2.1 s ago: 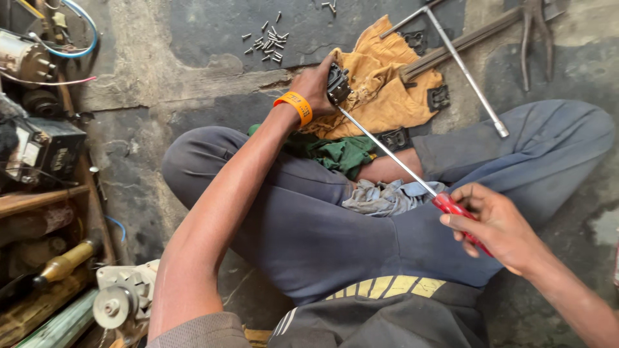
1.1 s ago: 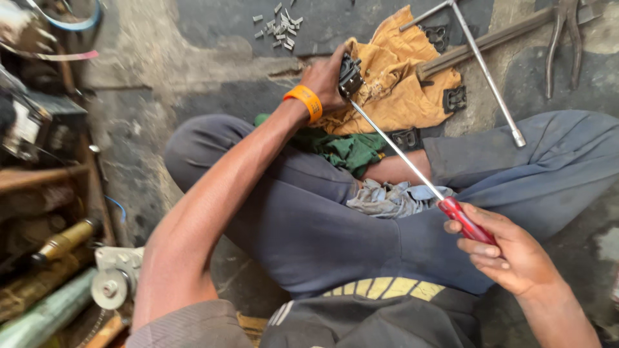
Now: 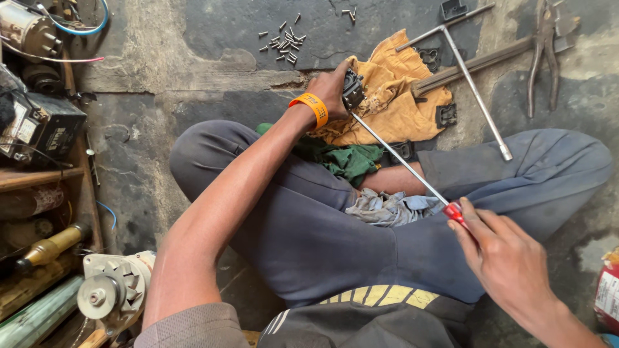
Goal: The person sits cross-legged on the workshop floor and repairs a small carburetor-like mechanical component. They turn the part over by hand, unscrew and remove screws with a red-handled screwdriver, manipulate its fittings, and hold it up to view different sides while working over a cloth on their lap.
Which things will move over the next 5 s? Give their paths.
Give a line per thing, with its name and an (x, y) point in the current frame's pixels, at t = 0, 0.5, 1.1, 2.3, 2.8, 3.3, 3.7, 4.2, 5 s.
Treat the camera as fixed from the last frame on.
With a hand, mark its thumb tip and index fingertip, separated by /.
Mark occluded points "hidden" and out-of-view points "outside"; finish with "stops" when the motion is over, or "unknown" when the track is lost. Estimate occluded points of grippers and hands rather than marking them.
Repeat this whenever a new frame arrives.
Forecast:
red-handled screwdriver: (420, 179) (429, 169) (423, 170) (407, 185) (423, 170) (411, 196) (401, 210) (389, 230) (418, 228)
small black carburetor-like part: (352, 89) (350, 85) (354, 77) (346, 94) (353, 79) (350, 94) (348, 97) (333, 102) (386, 112)
left hand: (347, 111)/(348, 62) (341, 103)/(345, 58) (348, 97)/(350, 44) (338, 114)/(343, 62) (348, 98)/(350, 48) (350, 106)/(347, 66) (364, 119)/(344, 83) (354, 122)/(339, 83) (378, 73)/(384, 71)
right hand: (455, 226)/(463, 200) (469, 214)/(466, 181) (457, 208)/(461, 181) (442, 239)/(445, 214) (457, 210)/(465, 183) (442, 245)/(441, 224) (404, 281)/(419, 256) (380, 269)/(397, 262) (421, 100)/(417, 92)

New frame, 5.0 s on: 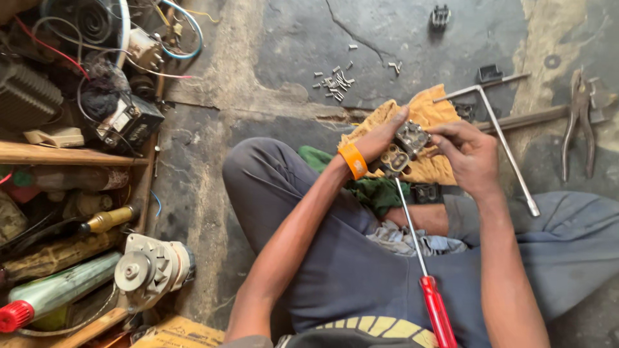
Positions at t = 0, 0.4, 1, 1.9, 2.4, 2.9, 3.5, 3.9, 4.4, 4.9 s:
red-handled screwdriver: (423, 265) (423, 265) (423, 265) (423, 265) (423, 265) (423, 265) (414, 255) (468, 223) (468, 217) (466, 218)
small black carburetor-like part: (404, 147) (409, 149) (414, 143) (409, 140) (411, 138) (410, 133) (401, 136) (391, 138) (386, 129) (388, 128)
left hand: (401, 113)/(409, 114) (408, 111)/(421, 137) (406, 116)/(421, 115) (406, 123)/(410, 119) (411, 123)/(411, 113) (414, 131)/(414, 102) (396, 110)/(409, 127) (400, 131)/(396, 113) (407, 132)/(386, 113) (408, 135)/(389, 113)
right hand: (436, 139)/(432, 132) (439, 140)/(436, 135) (439, 129)/(438, 125) (429, 137)/(431, 128) (435, 135)/(436, 128) (427, 143)/(427, 139) (404, 287)/(425, 251) (474, 289)/(482, 262) (490, 292)/(498, 258) (487, 294)/(497, 259)

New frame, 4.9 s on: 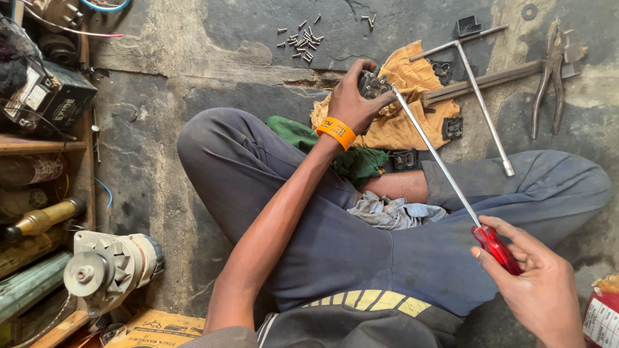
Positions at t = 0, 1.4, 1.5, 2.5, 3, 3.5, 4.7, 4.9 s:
red-handled screwdriver: (452, 180) (447, 191) (443, 184) (445, 188) (443, 189) (445, 199) (435, 212) (432, 204)
small black carburetor-like part: (372, 88) (368, 95) (369, 96) (372, 97) (370, 97) (374, 102) stops
left hand: (394, 96)/(373, 71) (375, 106)/(369, 79) (372, 108)/(369, 82) (376, 108)/(373, 81) (377, 105)/(372, 82) (373, 110)/(376, 88) (382, 108)/(383, 90) (380, 109)/(383, 90)
right hand: (478, 254)/(486, 219) (486, 234)/(475, 235) (468, 245)/(491, 238) (474, 249)/(491, 235) (470, 255)/(494, 243) (489, 257)/(480, 255) (476, 254)/(449, 265) (450, 268)/(456, 259)

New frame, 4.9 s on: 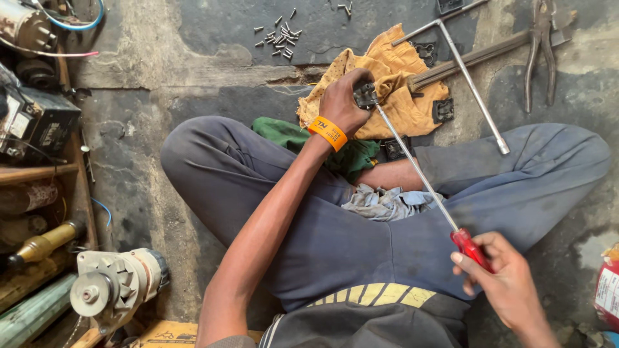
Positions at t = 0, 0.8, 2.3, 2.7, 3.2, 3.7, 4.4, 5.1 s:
red-handled screwdriver: (431, 190) (429, 214) (429, 195) (441, 213) (426, 191) (424, 187) (426, 218) (430, 198)
left hand: (369, 100)/(370, 80) (366, 113)/(375, 94) (371, 99)/(369, 78) (379, 112)/(379, 91) (372, 103)/(367, 81) (371, 98)/(373, 77) (373, 113)/(377, 91) (376, 109)/(378, 96)
right hand: (455, 253)/(460, 244) (459, 270)/(446, 263) (469, 248)/(453, 233) (472, 268)/(460, 261) (447, 252)/(463, 222) (447, 254)/(453, 226) (461, 266)/(431, 253) (453, 257)/(465, 231)

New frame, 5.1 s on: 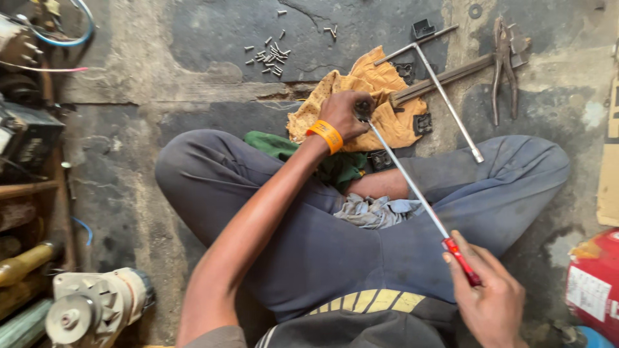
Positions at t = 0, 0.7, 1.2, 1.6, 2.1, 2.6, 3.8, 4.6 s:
red-handled screwdriver: (424, 201) (422, 198) (439, 195) (427, 191) (422, 189) (425, 191) (437, 189) (428, 163)
small black carburetor-like part: (363, 109) (364, 100) (366, 106) (366, 102) (365, 102) (365, 103) (364, 103) (345, 75)
left hand: (368, 121)/(370, 109) (370, 114)/(370, 94) (360, 125)/(362, 79) (366, 116)/(364, 79) (367, 114)/(362, 79) (366, 115)/(362, 80) (354, 116)/(349, 98) (348, 98)/(331, 64)
right hand: (448, 254)/(457, 230) (453, 241)/(441, 226) (459, 248)/(468, 221) (453, 241)/(462, 218) (453, 240)/(462, 217) (458, 243)/(468, 220) (481, 242)/(486, 218) (466, 211)/(479, 193)

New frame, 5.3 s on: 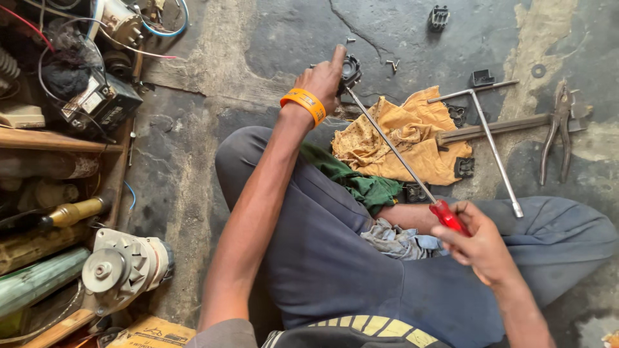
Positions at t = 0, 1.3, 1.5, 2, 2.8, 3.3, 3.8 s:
red-handled screwdriver: (408, 168) (418, 191) (417, 195) (416, 183) (431, 195) (418, 210) (424, 202)
small black carburetor-like part: (348, 72) (368, 79) (368, 80) (369, 76) (375, 86) stops
left hand: (331, 90)/(336, 58) (352, 90)/(356, 66) (358, 95)/(359, 64) (357, 94)/(357, 64) (373, 116)/(367, 73) (378, 111)/(375, 69) (378, 118)/(370, 75)
right hand: (436, 230)/(441, 216) (461, 236)/(435, 243) (460, 246)/(435, 246) (448, 237)/(456, 222) (463, 249)/(476, 233) (456, 263)/(425, 263) (451, 264)/(465, 248)

